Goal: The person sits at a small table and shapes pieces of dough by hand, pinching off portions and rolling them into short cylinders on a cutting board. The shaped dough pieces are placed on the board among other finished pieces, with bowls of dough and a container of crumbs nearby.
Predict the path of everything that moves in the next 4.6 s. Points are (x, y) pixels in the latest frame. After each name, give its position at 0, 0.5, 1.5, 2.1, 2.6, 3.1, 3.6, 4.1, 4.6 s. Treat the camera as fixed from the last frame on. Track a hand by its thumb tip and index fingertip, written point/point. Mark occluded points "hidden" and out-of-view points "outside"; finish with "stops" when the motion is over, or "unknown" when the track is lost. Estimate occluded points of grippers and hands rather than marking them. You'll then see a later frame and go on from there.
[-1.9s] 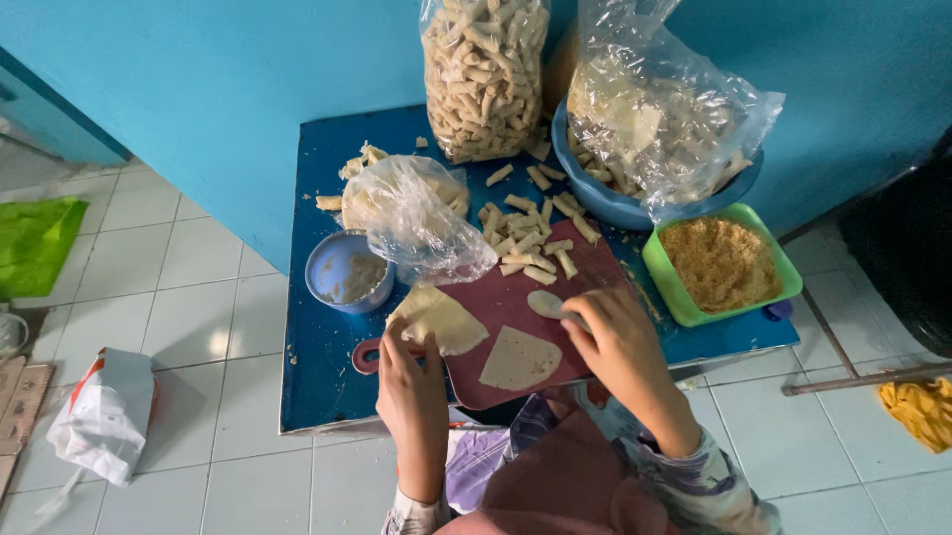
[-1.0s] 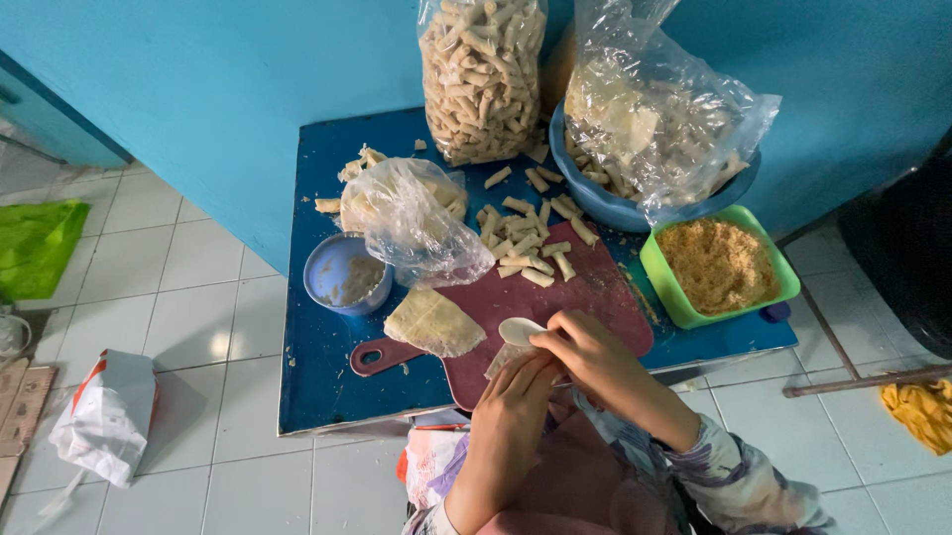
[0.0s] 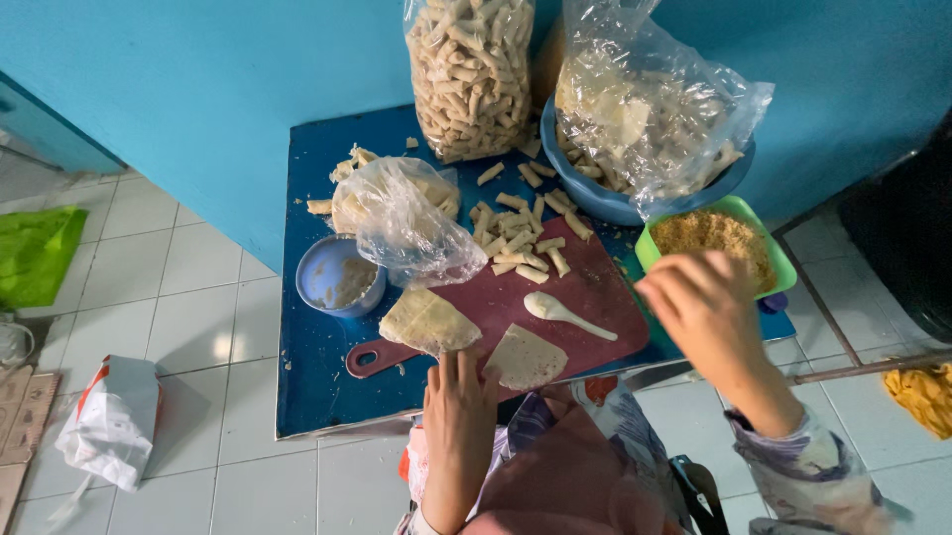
left hand: (492, 369)/(478, 355) (493, 372)/(487, 369) (505, 371)/(489, 358) (501, 371)/(492, 356) (512, 373)/(510, 360) (518, 372)/(509, 357) (515, 376)/(513, 366) (509, 369)/(508, 363) (514, 359)/(508, 355)
right hand: (636, 292)/(650, 285) (686, 246)/(688, 232) (528, 363)/(527, 349) (533, 367)/(530, 352) (556, 358)/(559, 348) (542, 359)/(538, 347) (540, 362)/(531, 352) (533, 392)/(525, 364) (534, 361)/(532, 347)

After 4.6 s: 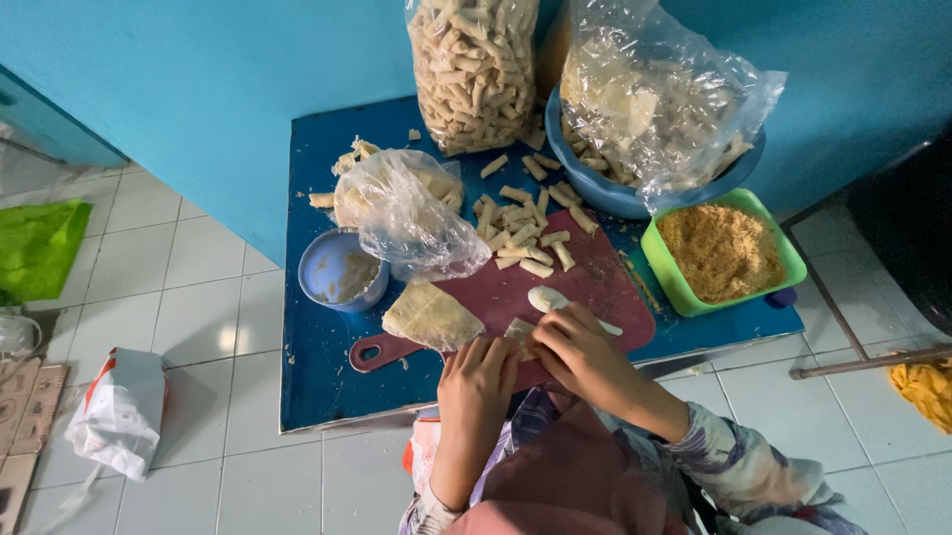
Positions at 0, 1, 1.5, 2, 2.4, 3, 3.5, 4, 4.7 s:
white plastic spoon: (555, 302) (555, 302) (555, 302) (555, 302) (555, 302) (555, 304) (536, 306) (529, 308) (558, 301)
thin dough wrapper: (521, 336) (519, 331) (517, 327) (513, 321) (506, 318) (551, 197) stops
thin dough wrapper: (436, 317) (436, 317) (436, 317) (436, 317) (441, 315) (468, 330) (531, 353) stops
left hand: (517, 354)/(510, 350) (508, 346)/(509, 329) (510, 348)/(508, 331) (497, 354)/(506, 314) (432, 332)/(419, 305) (466, 351)/(472, 327) (502, 363)/(503, 344) (498, 364)/(502, 343) (503, 359)/(501, 356)
right hand: (537, 355)/(534, 342) (538, 351)/(534, 336) (536, 348)/(524, 327) (540, 349)/(520, 318) (524, 332)/(513, 303) (567, 309)/(570, 283) (568, 328)/(546, 311) (554, 331)/(535, 311) (666, 255)/(672, 248)

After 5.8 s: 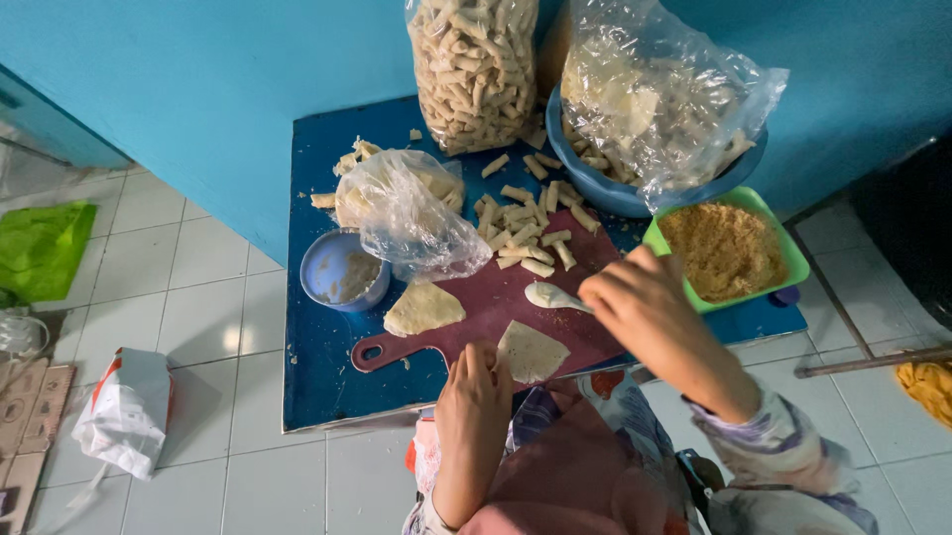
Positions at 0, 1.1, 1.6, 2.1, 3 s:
thin dough wrapper: (531, 352) (522, 350) (528, 351) (522, 349) (516, 338)
right hand: (584, 307)/(589, 296) (534, 366)/(528, 354) (553, 351)/(559, 340) (534, 362)/(531, 344) (531, 368)/(524, 352)

